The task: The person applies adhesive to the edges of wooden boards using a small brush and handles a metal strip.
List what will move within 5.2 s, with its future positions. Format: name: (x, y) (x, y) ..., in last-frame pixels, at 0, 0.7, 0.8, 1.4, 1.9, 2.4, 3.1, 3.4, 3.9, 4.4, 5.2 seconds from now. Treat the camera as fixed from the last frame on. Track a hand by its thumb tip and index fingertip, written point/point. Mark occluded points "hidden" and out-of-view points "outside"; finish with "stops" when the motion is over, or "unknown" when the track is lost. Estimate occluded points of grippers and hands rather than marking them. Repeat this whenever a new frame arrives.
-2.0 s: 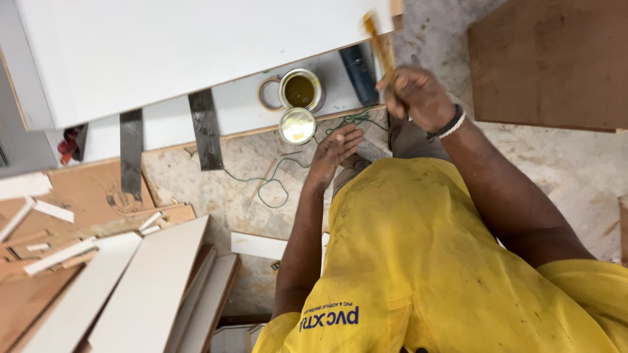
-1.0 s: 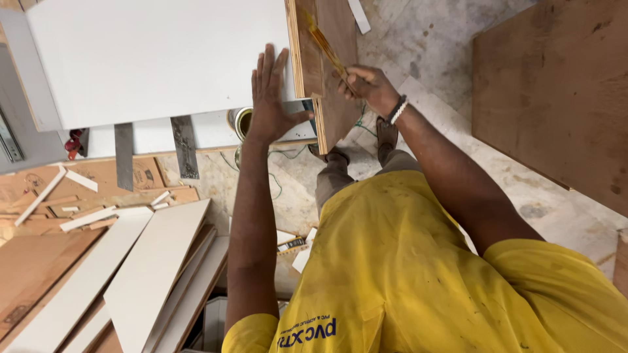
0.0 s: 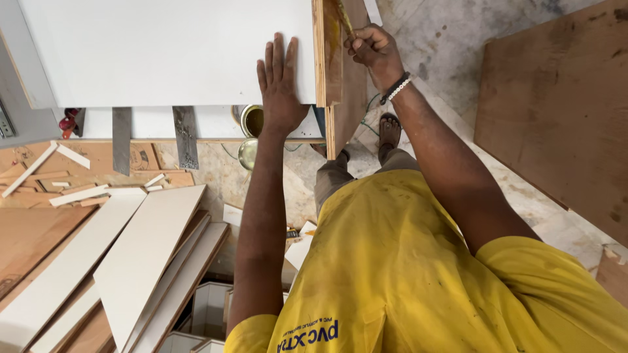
small adhesive brush: (344, 18) (337, 79) (338, 74) (329, 49) (331, 113) (336, 95) (352, 32) (341, 38) (354, 36) (341, 43) (347, 31)
right hand: (356, 41)/(353, 39) (354, 94)/(352, 94) (359, 89)/(358, 88) (347, 80)/(344, 78) (353, 122)/(350, 119) (346, 115)/(348, 108) (354, 37)/(355, 36) (347, 56)/(346, 48) (356, 54)/(354, 46) (355, 66)/(352, 64) (355, 43)/(356, 43)

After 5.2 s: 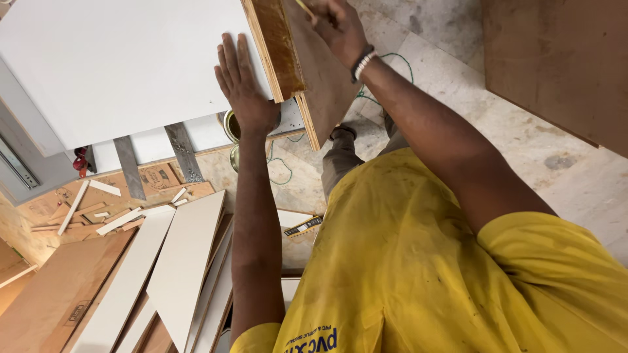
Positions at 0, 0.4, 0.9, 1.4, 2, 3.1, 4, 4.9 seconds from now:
small adhesive brush: (305, 8) (297, 14) (300, 56) (315, 106) (304, 92) (293, 66) (292, 23) (298, 19)
right hand: (317, 18)/(318, 18) (311, 30)/(304, 25) (323, 71)/(318, 66) (338, 117)/(331, 115) (326, 114)/(319, 113) (319, 85)/(315, 82) (307, 41)/(303, 34) (303, 5)/(302, 4)

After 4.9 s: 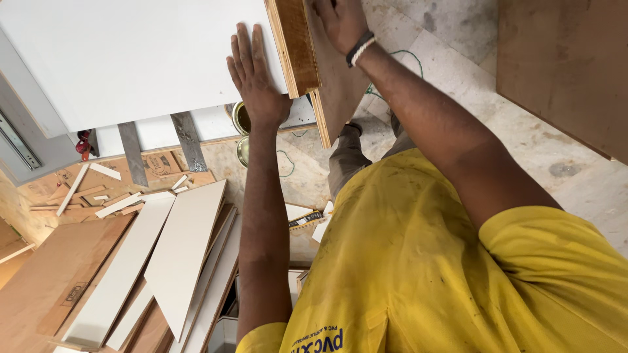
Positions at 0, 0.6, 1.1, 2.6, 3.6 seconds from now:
small adhesive brush: (316, 12) (320, 9) hidden outside outside
left hand: (304, 63)/(254, 27) (302, 64)/(255, 27) (307, 67)/(254, 27) (291, 57)/(240, 38) (298, 55)/(240, 44)
right hand: outside (338, 34)/(337, 19) outside outside outside

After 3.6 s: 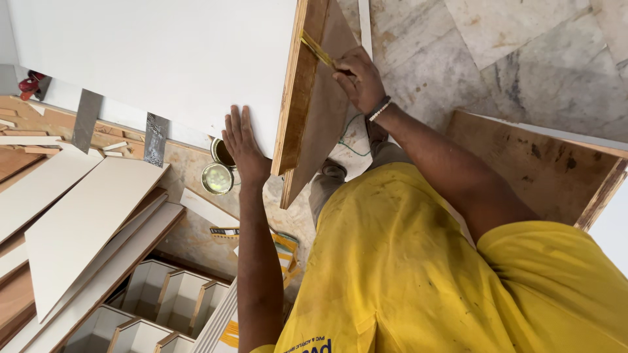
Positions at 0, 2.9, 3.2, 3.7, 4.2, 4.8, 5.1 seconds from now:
small adhesive brush: (320, 52) hidden (379, 19) hidden hidden hidden (343, 15)
right hand: (336, 75)/(339, 66) (367, 16)/(368, 21) (376, 22)/(378, 21) outside outside outside (345, 30)/(346, 28)

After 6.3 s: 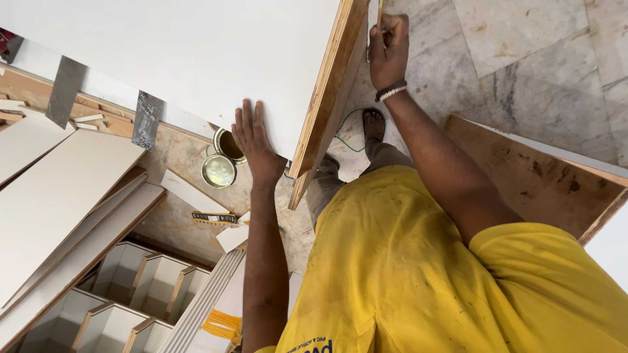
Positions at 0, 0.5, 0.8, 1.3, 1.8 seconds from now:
small adhesive brush: (380, 14) (377, 16) outside (372, 26) (341, 91)
right hand: (375, 27)/(379, 26) (372, 34)/(378, 34) (392, 4)/outside (370, 42)/(373, 41) (343, 110)/(347, 105)

